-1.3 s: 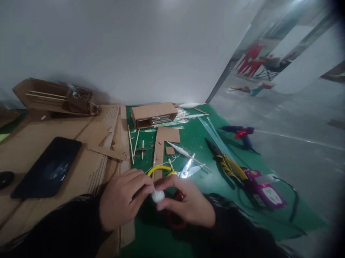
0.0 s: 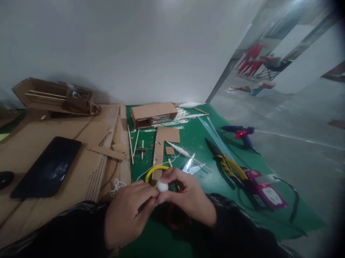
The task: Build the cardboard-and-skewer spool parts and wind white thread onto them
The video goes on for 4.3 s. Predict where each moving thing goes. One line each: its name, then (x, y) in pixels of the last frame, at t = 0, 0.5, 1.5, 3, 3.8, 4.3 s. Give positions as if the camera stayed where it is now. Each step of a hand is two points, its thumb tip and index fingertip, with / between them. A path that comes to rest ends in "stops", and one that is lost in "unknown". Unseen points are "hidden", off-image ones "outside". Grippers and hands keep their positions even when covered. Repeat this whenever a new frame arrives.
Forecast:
thick white thread spool: (162, 187) (159, 199) (163, 187) (160, 198) (160, 182) (158, 202)
left hand: (157, 197)/(158, 205) (153, 190)/(152, 195) (158, 198)/(158, 204) (156, 185)/(154, 192) (155, 191)/(157, 198) (152, 184)/(152, 191)
right hand: (157, 200)/(164, 185) (155, 220)/(163, 199) (156, 199)/(163, 185) (164, 206)/(152, 189) (158, 189)/(162, 181) (160, 215)/(160, 200)

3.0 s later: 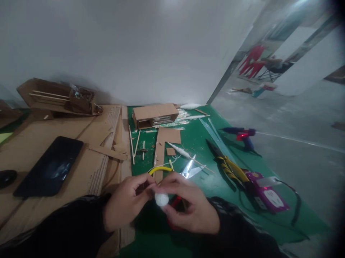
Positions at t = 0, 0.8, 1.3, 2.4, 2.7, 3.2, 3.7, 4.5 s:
thick white thread spool: (162, 199) (161, 183) (160, 202) (164, 185) (163, 189) (160, 200) (164, 191) (161, 193)
left hand: (157, 186)/(156, 193) (157, 192)/(158, 199) (154, 185)/(153, 191) (164, 198)/(162, 206) (157, 193)/(157, 203) (154, 184)/(153, 192) (162, 188)/(161, 192) (155, 190)/(155, 199)
right hand: (165, 206)/(154, 190) (160, 190)/(163, 182) (161, 216)/(161, 200) (159, 193)/(165, 181) (157, 203)/(164, 190) (158, 215)/(158, 189) (161, 203)/(156, 184) (154, 207)/(161, 195)

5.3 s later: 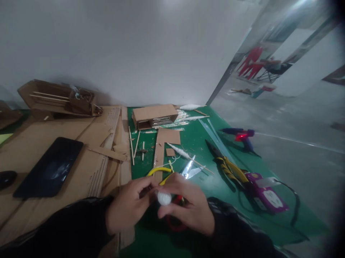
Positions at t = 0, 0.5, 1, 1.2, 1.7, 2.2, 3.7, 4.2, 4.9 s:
thick white thread spool: (164, 198) (165, 189) (162, 185) (159, 185) (159, 199) (162, 189) (160, 202) (161, 185) (160, 200)
left hand: (161, 190)/(160, 197) (164, 202)/(168, 205) (159, 195)/(159, 204) (158, 196)/(156, 205) (154, 187)/(154, 193) (159, 191)/(162, 193) (155, 186)/(153, 194) (161, 199)/(160, 207) (155, 195)/(154, 202)
right hand: (157, 216)/(157, 192) (158, 201)/(160, 185) (167, 192)/(156, 178) (164, 192)/(152, 180) (165, 207)/(161, 194) (165, 197)/(155, 182) (162, 214)/(151, 193) (159, 191)/(159, 179) (155, 217)/(161, 199)

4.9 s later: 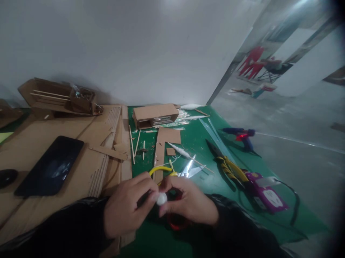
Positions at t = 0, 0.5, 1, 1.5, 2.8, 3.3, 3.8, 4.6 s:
thick white thread spool: (161, 199) (161, 207) (165, 184) (164, 190) (164, 183) (167, 194) (164, 209) (167, 190)
left hand: (156, 193)/(156, 200) (159, 186)/(154, 194) (165, 199)/(168, 201) (158, 194)/(158, 205) (164, 201)/(165, 208) (159, 201)/(160, 211) (160, 188)/(158, 196) (164, 207)/(163, 213)
right hand: (157, 216)/(163, 197) (160, 230)/(152, 198) (160, 192)/(161, 179) (159, 202)/(162, 190) (161, 191)/(163, 179) (160, 217)/(169, 195) (166, 234)/(163, 200) (161, 205)/(166, 184)

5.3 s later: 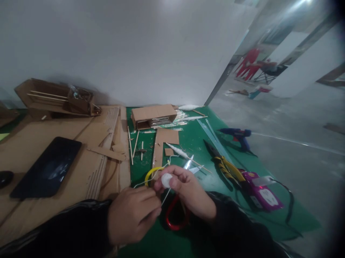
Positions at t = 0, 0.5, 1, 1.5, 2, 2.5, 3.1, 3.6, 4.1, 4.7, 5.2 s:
thick white thread spool: (167, 181) (162, 187) (153, 183) (157, 192) (156, 190) (147, 184) (158, 198) (159, 193) (151, 180) (155, 194) (162, 201)
left hand: (158, 207)/(155, 214) (162, 195)/(161, 173) (154, 189)/(155, 178) (157, 200)/(160, 180) (156, 196)/(158, 183) (154, 194)/(144, 182) (162, 209)/(158, 196) (160, 202)/(166, 184) (153, 187)/(152, 173) (158, 203)/(156, 192) (162, 209)/(170, 190)
right hand: (170, 179)/(163, 176) (164, 189)/(159, 182) (162, 191)/(157, 184) (166, 183)/(159, 183) (161, 186)/(156, 188) (161, 202)/(157, 207) (166, 188)/(160, 190) (165, 182)/(159, 184) (158, 193)/(155, 197) (164, 196)/(158, 198) (167, 182)/(159, 183)

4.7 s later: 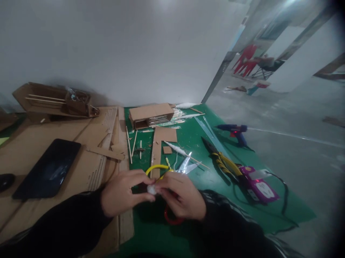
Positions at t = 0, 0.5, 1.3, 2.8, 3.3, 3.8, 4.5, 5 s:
thick white thread spool: (151, 189) (158, 195) (148, 176) (152, 177) (150, 183) (157, 190) (148, 176) (152, 188)
left hand: (154, 197)/(153, 187) (158, 202)/(165, 183) (150, 182)/(150, 170) (154, 184)/(152, 173) (153, 192)/(146, 182) (157, 199)/(155, 188) (152, 182)/(147, 172) (158, 197)/(153, 188)
right hand: (160, 190)/(154, 192) (162, 177)/(155, 178) (156, 191)/(152, 194) (157, 183)/(152, 186) (160, 190)/(154, 190) (165, 178)/(157, 176) (157, 192)/(152, 193) (161, 189)/(153, 189)

